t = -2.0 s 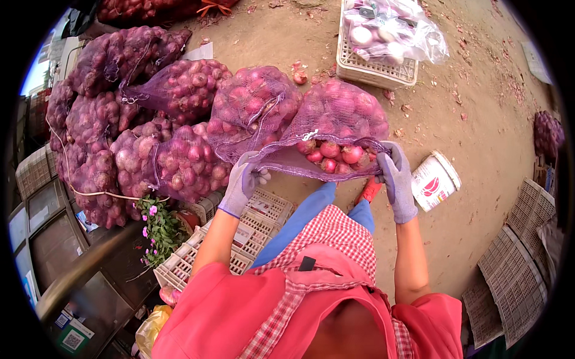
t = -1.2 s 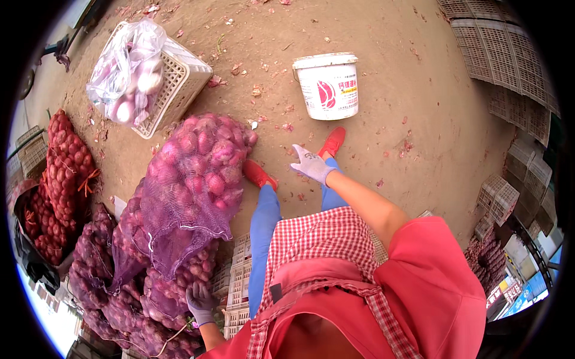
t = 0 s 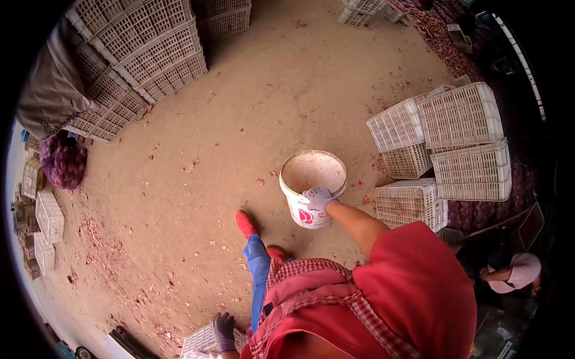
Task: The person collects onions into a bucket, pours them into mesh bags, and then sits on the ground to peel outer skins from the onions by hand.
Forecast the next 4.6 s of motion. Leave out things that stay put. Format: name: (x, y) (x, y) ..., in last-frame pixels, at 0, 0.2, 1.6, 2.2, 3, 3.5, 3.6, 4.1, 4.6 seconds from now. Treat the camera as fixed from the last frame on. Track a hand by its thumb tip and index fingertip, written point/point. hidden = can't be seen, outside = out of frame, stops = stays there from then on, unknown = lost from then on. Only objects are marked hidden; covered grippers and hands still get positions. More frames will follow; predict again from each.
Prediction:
white plastic bucket: (313, 187) (345, 185) (394, 19) (400, 10) (411, 13) (409, 6) (410, 7) (414, 10) (411, 17)
left hand: (229, 320)/(227, 315) (188, 266)/(188, 263) (349, 3)/(346, 8) (384, 11)/(384, 16) (405, 15)/(405, 19) (405, 9)/(402, 10) (405, 8)/(401, 8) (415, 18)/(411, 17) (410, 22)/(410, 23)
right hand: (311, 206)/(307, 198) (346, 199)/(348, 190) (391, 25)/(392, 26) (402, 14)/(403, 15) (436, 47)/(436, 49) (431, 33)/(430, 34) (432, 39)/(431, 40) (428, 32)/(428, 32) (434, 27)/(432, 28)

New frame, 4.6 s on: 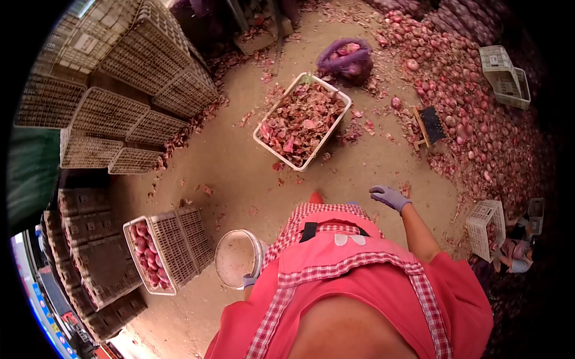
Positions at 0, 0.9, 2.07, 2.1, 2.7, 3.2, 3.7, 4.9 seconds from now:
white plastic bucket: (241, 258) (326, 60) (376, 13) (377, 13) (377, 21) (383, 26) (383, 26) hidden
left hand: (243, 271)/(248, 266) (294, 90)/(297, 91) (347, 25)/(350, 28) (348, 23)/(351, 27) (362, 31)/(363, 33) (365, 36)/(364, 44) (396, 32)/(394, 35) (496, 75)/(498, 80)
right hand: (375, 196)/(374, 193) (442, 126)/(438, 129) (450, 122)/(447, 123) (450, 121)/(447, 122) (449, 97)/(447, 102) (446, 76)/(443, 81) (447, 80)/(444, 84) (413, 82)/(412, 81)

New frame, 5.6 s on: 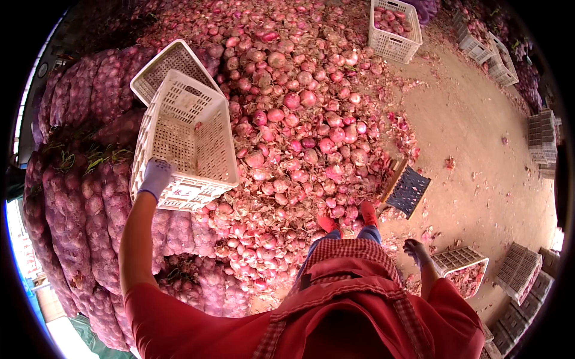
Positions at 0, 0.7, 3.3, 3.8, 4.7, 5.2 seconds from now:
white plastic crate: (186, 144) (323, 253) (435, 131) stops
left hand: (171, 180)/(167, 171) (297, 263)/(291, 240) unknown
right hand: (406, 242)/(403, 241) (366, 251)/(353, 222) unknown

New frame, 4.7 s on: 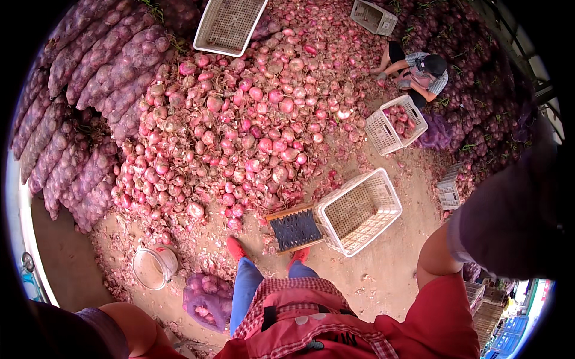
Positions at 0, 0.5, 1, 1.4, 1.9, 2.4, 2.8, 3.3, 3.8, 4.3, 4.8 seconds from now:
folding wooden stool with dark seat: (296, 229) (296, 229) (293, 228) (274, 246) (265, 273) hidden hidden hidden hidden hidden hidden
left hand: (265, 204)/(265, 186) (232, 226)/(231, 219) (265, 266)/(265, 262) (256, 255)/(256, 253) (248, 236)/(247, 234) (248, 214)/(246, 209) (248, 217)/(246, 211) (248, 238)/(246, 234) (247, 239)/(244, 235) (241, 234)/(238, 230) (246, 247)/(246, 240)
right hand: (483, 181)/(531, 156) (321, 234)/(321, 225) (299, 214)/(298, 200) (274, 239)/(274, 231) (266, 270)/(267, 269) (262, 258)/(263, 257) (262, 253)/(263, 251) (253, 248)/(254, 245) (320, 226)/(323, 220) (323, 212)/(330, 209) (321, 238)/(324, 233)

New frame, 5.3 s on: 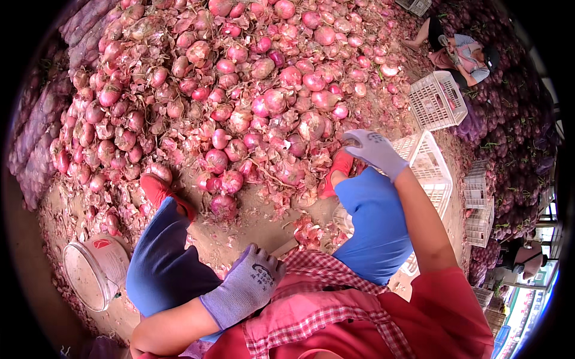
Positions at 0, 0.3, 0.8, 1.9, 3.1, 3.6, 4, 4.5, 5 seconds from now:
large pale red onion: (289, 171) (289, 171) (289, 171) (229, 201) hidden hidden hidden hidden hidden
purple-red onion: (224, 206) (224, 206) (224, 206) hidden (239, 213) (259, 191) (272, 194) (260, 205) (281, 218)
left hand: (272, 282)/(272, 267) (259, 275)/(259, 257) (259, 265)/(259, 247) (228, 203)/(220, 183) (238, 221)/(225, 206) (260, 203)/(248, 190) (262, 200)/(257, 182) (250, 204)/(252, 186) (238, 191)/(233, 174)
right hand: (350, 152)/(348, 139) (313, 169)/(309, 157) (249, 240)/(246, 224) (259, 221)/(250, 209) (384, 162)/(379, 156) (282, 189)/(275, 190) (286, 187)/(276, 175) (298, 180)/(295, 170) (282, 194)/(269, 204)

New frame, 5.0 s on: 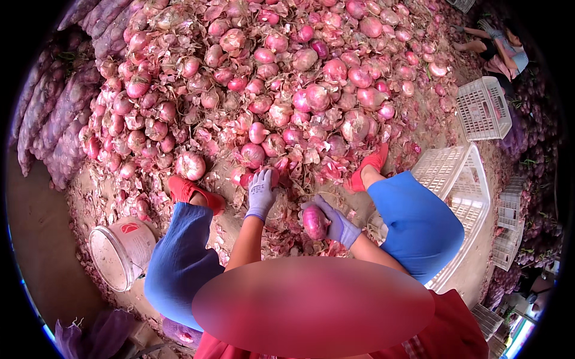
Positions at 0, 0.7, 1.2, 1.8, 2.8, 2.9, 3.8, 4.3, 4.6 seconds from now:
purple-red onion: (314, 222) (314, 228) (466, 211) hidden hidden hidden hidden hidden hidden
round red onion: (270, 177) (294, 198) (479, 167) hidden hidden hidden hidden hidden hidden
small red onion: (243, 177) (243, 177) (243, 177) (246, 173) (247, 215) (245, 216) (253, 216) (173, 272) (92, 295)
small oval pink onion: (257, 133) (257, 133) (257, 133) (257, 133) (257, 189) (253, 189) (251, 195) (192, 194) (80, 275)
small brownish red onion: (273, 144) (273, 144) (273, 144) (273, 144) hidden hidden (291, 181) (224, 183) (89, 246)
left hand: (274, 188)/(269, 170) (278, 200)/(287, 184) (242, 196)/(237, 192) (255, 185)/(245, 167) (247, 193)/(257, 186) (243, 194)/(253, 188) (248, 200)/(256, 197) (168, 221)/(185, 192) (79, 289)/(78, 262)
right hand: (318, 198)/(303, 206) (307, 198)/(300, 191) (484, 183)/(482, 166) (323, 146)/(318, 129) (267, 175)/(262, 173) (272, 166)/(267, 164) (290, 180)/(299, 166) (265, 163)/(257, 157) (276, 185)/(272, 182)

